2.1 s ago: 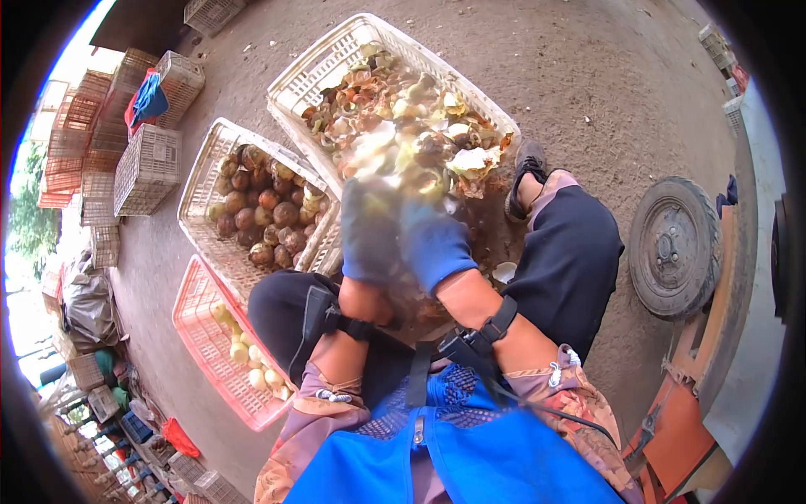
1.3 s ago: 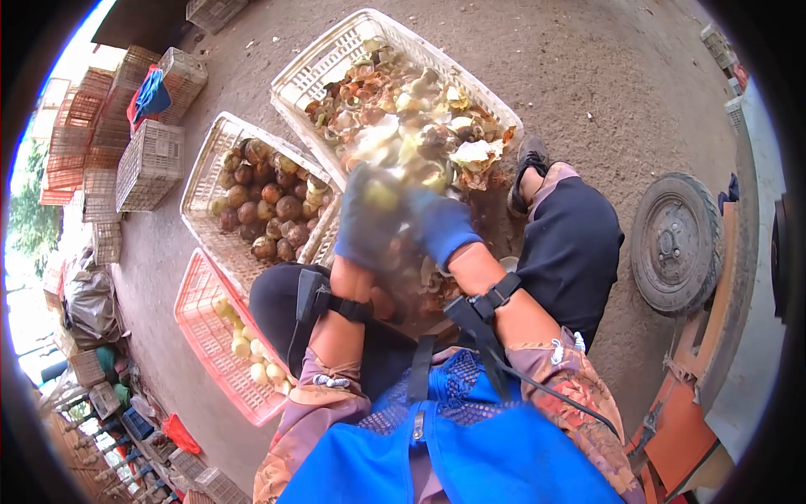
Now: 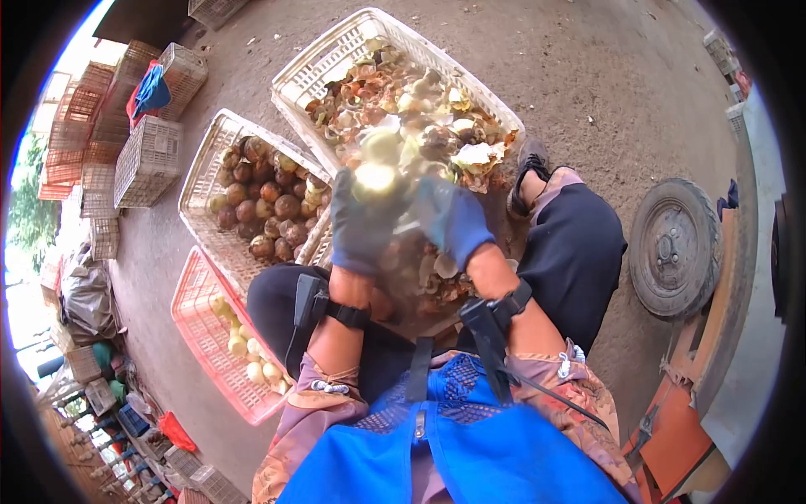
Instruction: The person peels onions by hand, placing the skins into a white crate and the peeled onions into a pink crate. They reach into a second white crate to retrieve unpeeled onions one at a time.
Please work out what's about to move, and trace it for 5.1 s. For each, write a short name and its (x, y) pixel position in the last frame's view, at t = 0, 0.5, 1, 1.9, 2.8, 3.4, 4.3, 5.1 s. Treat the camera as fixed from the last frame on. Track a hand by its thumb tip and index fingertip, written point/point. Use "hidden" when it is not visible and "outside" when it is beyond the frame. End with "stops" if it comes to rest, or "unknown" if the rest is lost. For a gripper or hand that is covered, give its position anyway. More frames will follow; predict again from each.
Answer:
pale yellow onion: (375, 179) (376, 188) (390, 193) (380, 182) (376, 180) (391, 201) (355, 178) (393, 182)
left hand: (364, 174)/(382, 163) (380, 189)/(372, 177) (385, 190)/(383, 182) (377, 197)/(373, 175) (386, 194)/(369, 158) (406, 212)/(399, 188) (377, 202)/(365, 167) (399, 200)/(389, 159)
right hand: (420, 198)/(419, 196) (414, 220)/(412, 207) (421, 205)/(419, 189) (418, 188)/(418, 180) (410, 194)/(404, 180) (414, 195)/(415, 180) (438, 151)/(446, 141) (417, 170)/(418, 147)

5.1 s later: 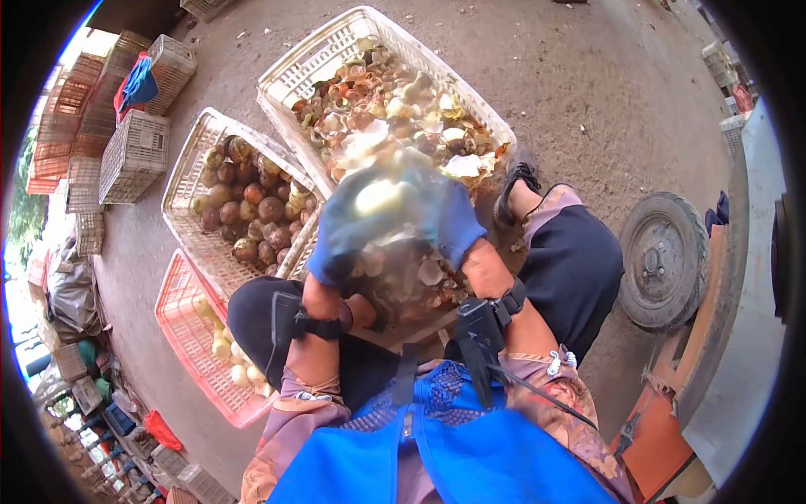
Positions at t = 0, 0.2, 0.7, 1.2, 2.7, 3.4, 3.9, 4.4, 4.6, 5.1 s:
pale yellow onion: (379, 198) (367, 198) (345, 187) (355, 186) (333, 281) (340, 277) (348, 244) (367, 227) (361, 229) (373, 225)
left hand: (386, 217)/(375, 173) (377, 215)/(375, 182) (325, 201)/(342, 179) (338, 198)/(351, 179) (368, 292)/(350, 264) (368, 275)/(338, 256) (366, 256)/(367, 242) (361, 226)/(366, 203) (331, 218)/(362, 204) (348, 218)/(371, 199)
right hand: (405, 185)/(406, 160) (413, 185)/(409, 172) (389, 189)/(393, 167) (372, 205)/(381, 196) (387, 295)/(375, 272) (387, 276)/(383, 273) (386, 264)/(385, 246) (401, 229)/(403, 208) (410, 235)/(400, 217) (409, 230)/(410, 217)

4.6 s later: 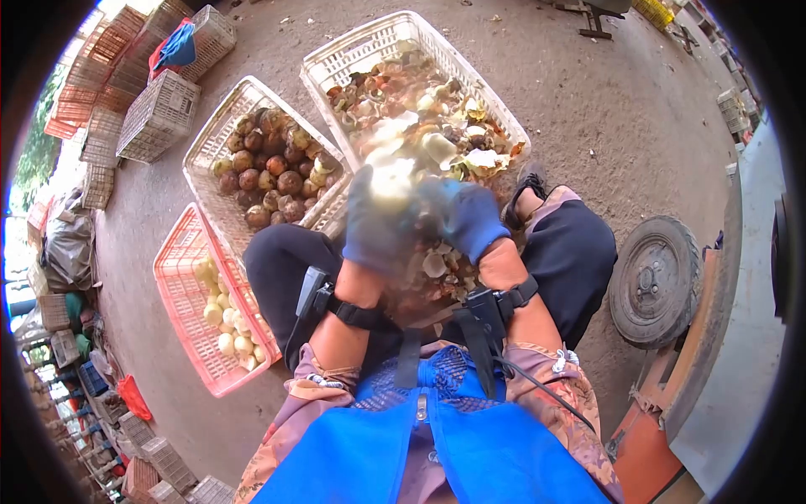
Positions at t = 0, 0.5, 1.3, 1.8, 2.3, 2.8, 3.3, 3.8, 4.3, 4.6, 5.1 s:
pale yellow onion: (392, 183) (400, 187) (392, 192) (393, 197) (194, 306) hidden hidden hidden hidden hidden hidden
small paring knife: hidden hidden (432, 191) (441, 172) (438, 216) (562, 148) (560, 165) (564, 169) (542, 169) (532, 168) (514, 164)
left hand: (367, 168)/(396, 162) (380, 175)/(401, 165) (373, 186)/(399, 171) (410, 207)/(410, 193) (183, 310)/(192, 296) (461, 227)/(476, 192) (462, 181)/(470, 154) (425, 60)/(415, 40) (428, 175)/(439, 167) (396, 80)/(390, 58) (438, 127)/(440, 109)
right hand: (432, 201)/(424, 185) (429, 202)/(432, 190) (440, 220)/(424, 192) (438, 199)/(438, 190) (453, 237)/(446, 221) (547, 160)/(537, 153) (546, 188)/(540, 168) (544, 188)/(539, 174) (538, 195)/(533, 174) (527, 194)/(523, 178) (520, 192)/(518, 176)

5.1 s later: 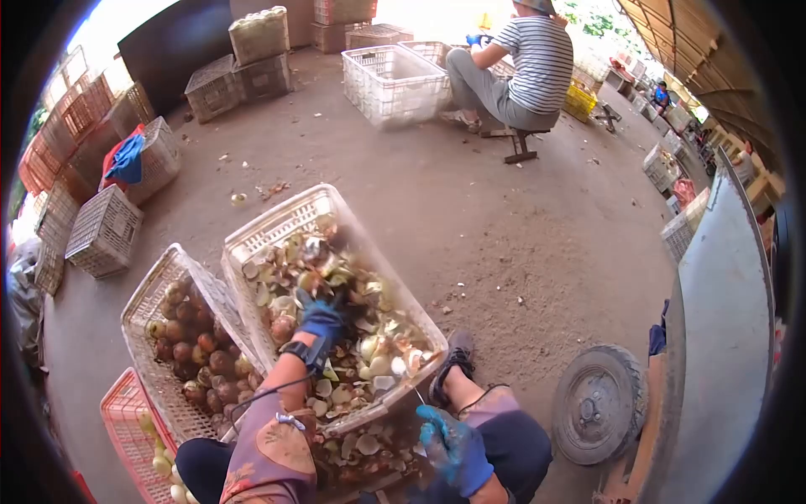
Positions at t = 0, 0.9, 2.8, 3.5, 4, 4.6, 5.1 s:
yellow-brown onion: hidden hidden (212, 328) (318, 495) (311, 490) (315, 480) (323, 473)
small paring knife: (422, 401) (406, 410) (344, 391) (355, 490) outside (347, 499) hidden
white crate of onion skins: (334, 309) (328, 326) (350, 335) stops
pile of onion skins: (334, 315) (348, 339) stops
left hand: (355, 330)/(357, 306) (353, 440)/(345, 434) (202, 326)/(210, 319) (308, 498)/(313, 466) (305, 491)/(309, 470) (314, 489)/(313, 467) (331, 480)/(326, 468)
right hand: (427, 431)/(427, 411) (414, 431)/(408, 414) (352, 417)/(353, 398) outside/(359, 494) outside (363, 503)/(354, 486) (370, 476)/(359, 454)

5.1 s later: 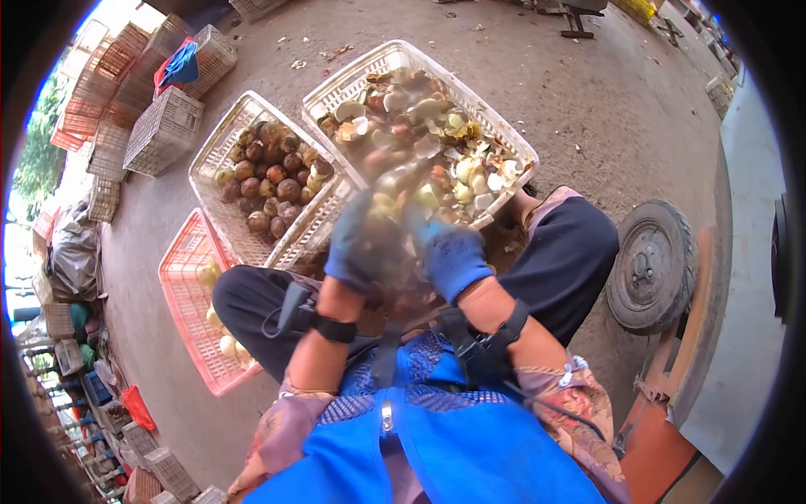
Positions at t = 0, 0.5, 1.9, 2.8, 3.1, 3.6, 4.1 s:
yellow-brown onion: (384, 212) (387, 222) (405, 210) (399, 195) (395, 210) (396, 195) (394, 207)
left hand: (390, 219)/(387, 208) (382, 216)/(369, 195) (420, 232)/(417, 202) (418, 222)/(413, 189) (408, 217)/(405, 192) (397, 210)/(383, 183) (399, 212)/(393, 187)
right hand: (430, 238)/(422, 208) (413, 247)/(410, 229) (431, 201)/(430, 172) (423, 229)/(432, 191) (435, 216)/(437, 185) (416, 239)/(416, 225) (411, 241)/(413, 230)

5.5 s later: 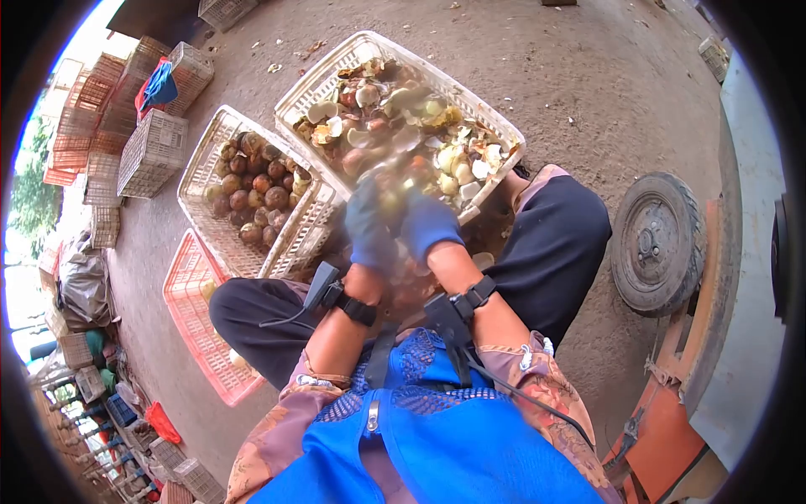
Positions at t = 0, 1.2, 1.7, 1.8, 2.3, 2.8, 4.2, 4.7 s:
yellow-brown onion: (392, 203) (357, 200) (366, 205) (369, 202) (371, 204) (360, 205) (374, 209) (360, 203)
left hand: (378, 184)/(384, 176) (383, 222)/(380, 202) (385, 215)/(382, 197) (381, 213)/(379, 193) (390, 229)/(387, 208) (390, 226)/(381, 200) (384, 225)/(361, 198) (376, 216)/(352, 192)
right hand: (407, 214)/(411, 205) (401, 220)/(392, 196) (400, 218)/(393, 195) (396, 212)/(392, 193) (426, 185)/(434, 167) (406, 219)/(399, 210) (398, 232)/(402, 223) (398, 231)/(400, 222)

